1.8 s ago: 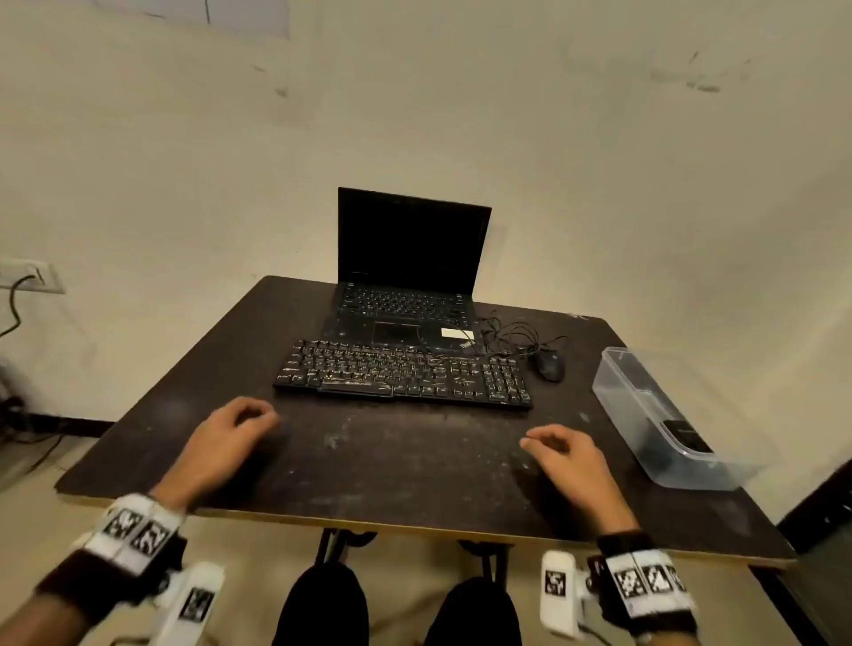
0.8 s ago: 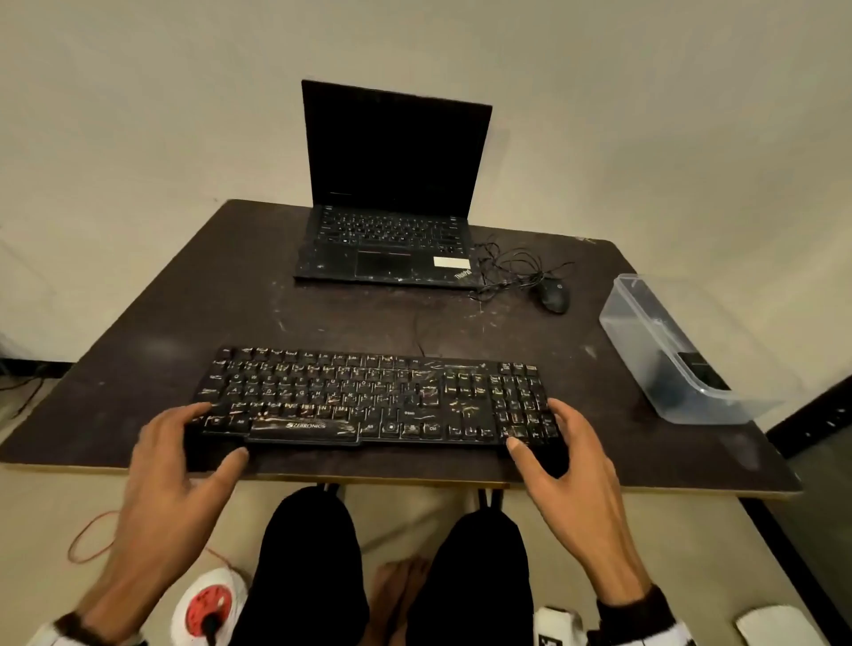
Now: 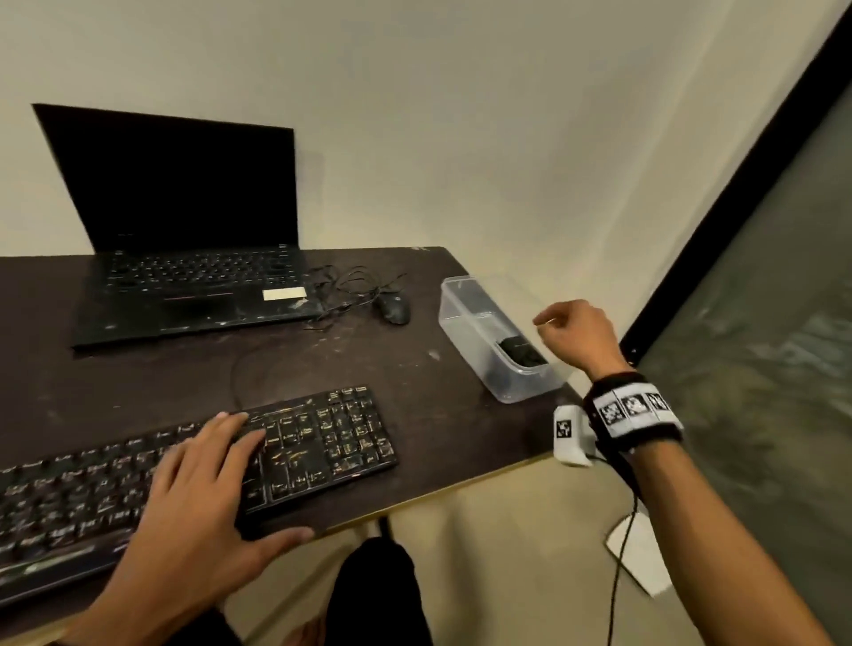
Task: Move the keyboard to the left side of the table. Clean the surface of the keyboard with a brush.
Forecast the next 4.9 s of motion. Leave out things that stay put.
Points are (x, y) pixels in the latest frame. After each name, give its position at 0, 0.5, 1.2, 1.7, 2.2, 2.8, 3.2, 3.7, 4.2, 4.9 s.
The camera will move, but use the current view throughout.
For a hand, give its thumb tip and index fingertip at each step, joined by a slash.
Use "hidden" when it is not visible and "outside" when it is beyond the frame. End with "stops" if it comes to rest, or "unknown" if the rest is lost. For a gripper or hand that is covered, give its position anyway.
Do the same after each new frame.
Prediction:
small black cleaning brush: (522, 352) (522, 351) (503, 287) (395, 398) (407, 390) (401, 386) (394, 397) (368, 394) (365, 396) (361, 371)
left hand: (312, 537)/(264, 446) (295, 503)/(245, 394) (283, 503)/(236, 397) (280, 512)/(214, 438) (314, 499)/(246, 416) (301, 506)/(237, 416) (327, 497)/(249, 411) (301, 499)/(225, 425) (303, 501)/(224, 444) (300, 504)/(222, 449)
right hand: (546, 332)/(535, 327) (507, 343)/(533, 344) (493, 273)/(481, 284) (398, 393)/(384, 390) (401, 391)/(414, 372) (389, 395)/(398, 374) (383, 407)/(388, 392) (355, 420)/(345, 393) (348, 422)/(346, 393) (352, 401)/(342, 374)

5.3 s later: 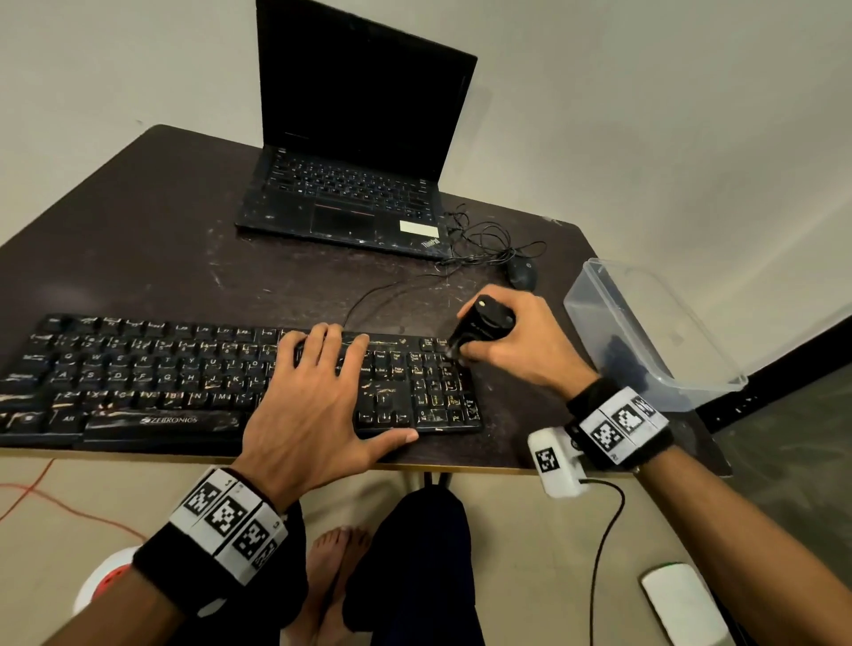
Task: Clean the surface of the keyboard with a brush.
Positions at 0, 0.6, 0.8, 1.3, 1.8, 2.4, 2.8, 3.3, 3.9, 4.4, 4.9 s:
small black cleaning brush: (481, 328) (478, 320) (474, 317) (477, 315) (464, 316) (466, 323) (464, 319) (452, 311) (440, 321) (448, 318) (442, 322)
left hand: (416, 433)/(349, 355) (414, 433)/(347, 358) (414, 431)/(347, 358) (376, 429)/(316, 328) (313, 427)/(246, 340) (311, 428)/(251, 335) stops
right hand: (466, 350)/(465, 322) (461, 341)/(465, 314) (459, 339)/(462, 313) (460, 339)/(468, 315) (448, 339)/(454, 315) (450, 344)/(459, 320) (449, 343)/(455, 318) (437, 336)/(441, 311) (430, 345)/(425, 318) stops

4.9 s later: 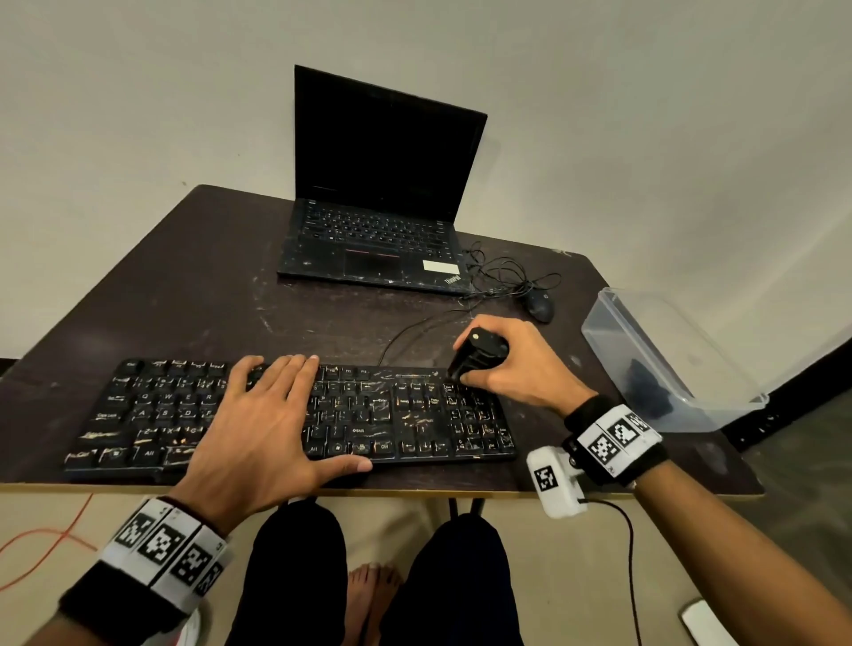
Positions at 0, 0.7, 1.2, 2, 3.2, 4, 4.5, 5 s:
small black cleaning brush: (477, 354) (492, 350) (495, 350) (496, 356) (503, 343) (470, 340) (458, 336) (452, 347)
left hand: (368, 458)/(303, 376) (370, 456)/(311, 366) (349, 484)/(287, 379) (186, 484)/(175, 353) stops
right hand: (467, 377)/(463, 351) (480, 373)/(481, 349) (483, 375)/(482, 349) (482, 380)/(482, 354) (490, 368)/(489, 342) (459, 365)/(456, 341) (447, 366)/(442, 340) (444, 368)/(438, 340)

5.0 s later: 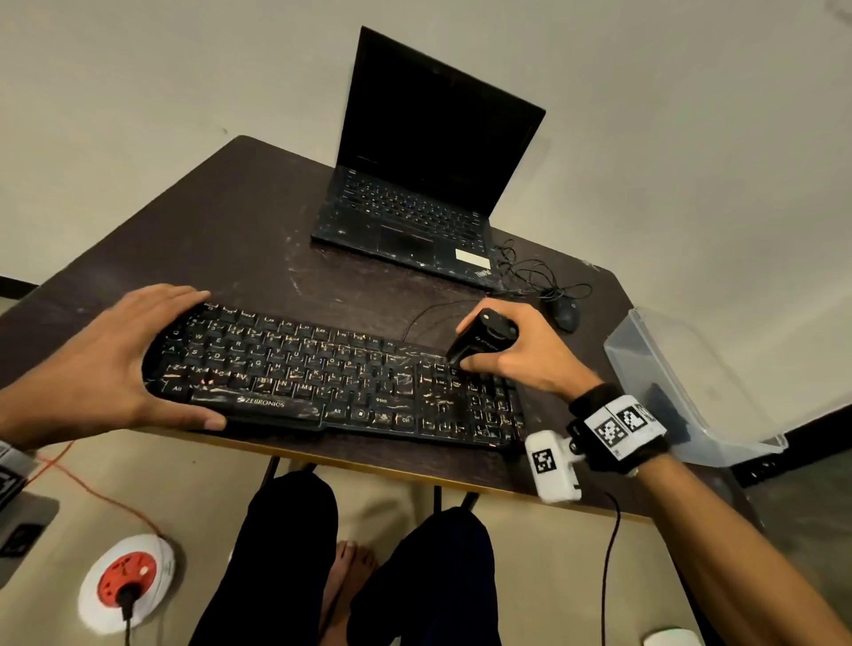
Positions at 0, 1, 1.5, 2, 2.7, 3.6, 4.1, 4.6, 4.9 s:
small black cleaning brush: (482, 338) (476, 323) (467, 326) (472, 324) (448, 325) (434, 331) (426, 323) (457, 338) (515, 351)
left hand: (203, 431)/(214, 298) (207, 434)/(218, 302) (208, 430)/(213, 296) (211, 428)/(212, 291) (227, 419)/(204, 279) (365, 443)/(338, 313) (362, 445)/(339, 318) stops
right hand: (471, 359)/(469, 329) (458, 350)/(458, 323) (450, 354)/(448, 324) (458, 348)/(457, 320) (433, 350)/(433, 325) (421, 356)/(421, 329) (414, 346)/(413, 320) (444, 360)/(446, 336) (497, 375)/(503, 353)

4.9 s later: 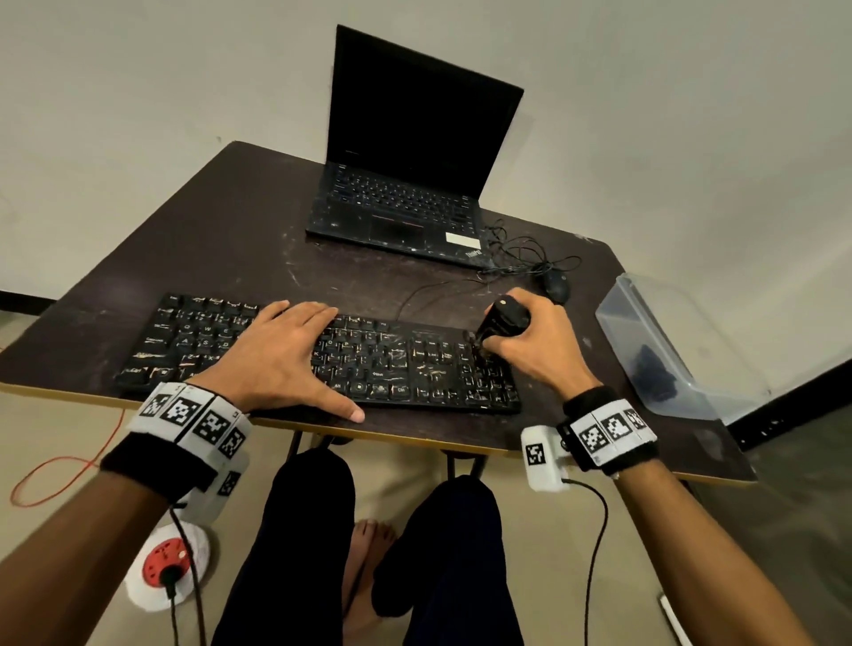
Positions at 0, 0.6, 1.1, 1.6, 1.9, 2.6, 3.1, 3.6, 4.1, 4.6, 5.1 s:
small black cleaning brush: (502, 322) (537, 354) (537, 378) (544, 375) (534, 351) (528, 344) (525, 333) (519, 354) (518, 343) (508, 364) (523, 361)
right hand: (486, 347)/(491, 325) (519, 379)/(523, 353) (519, 400)/(523, 372) (522, 395)/(530, 372) (511, 365)/(532, 356) (508, 360)/(526, 349) (508, 348)/(523, 337) (501, 374)/(521, 359) (497, 370)/(514, 355) (493, 386)/(506, 366) (503, 384)/(514, 357)

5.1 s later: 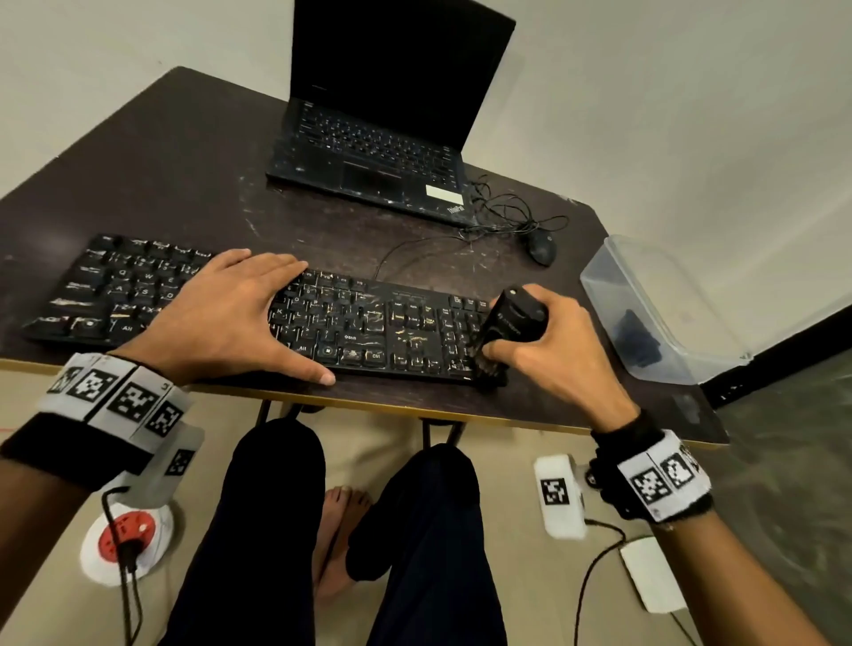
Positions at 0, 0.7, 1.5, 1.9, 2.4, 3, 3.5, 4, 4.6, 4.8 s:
small black cleaning brush: (510, 324) (518, 312) (517, 318) (504, 318) (495, 322) (477, 343) (479, 358) (510, 347) (483, 352) (478, 341)
right hand: (487, 348)/(500, 319) (496, 327)/(534, 273) (494, 343)/(517, 280) (488, 349)/(500, 286) (475, 355)/(488, 288) (470, 362)/(480, 300) (462, 368)/(490, 315) (476, 356)/(516, 307) (472, 364)/(488, 307) (473, 353)/(489, 292)

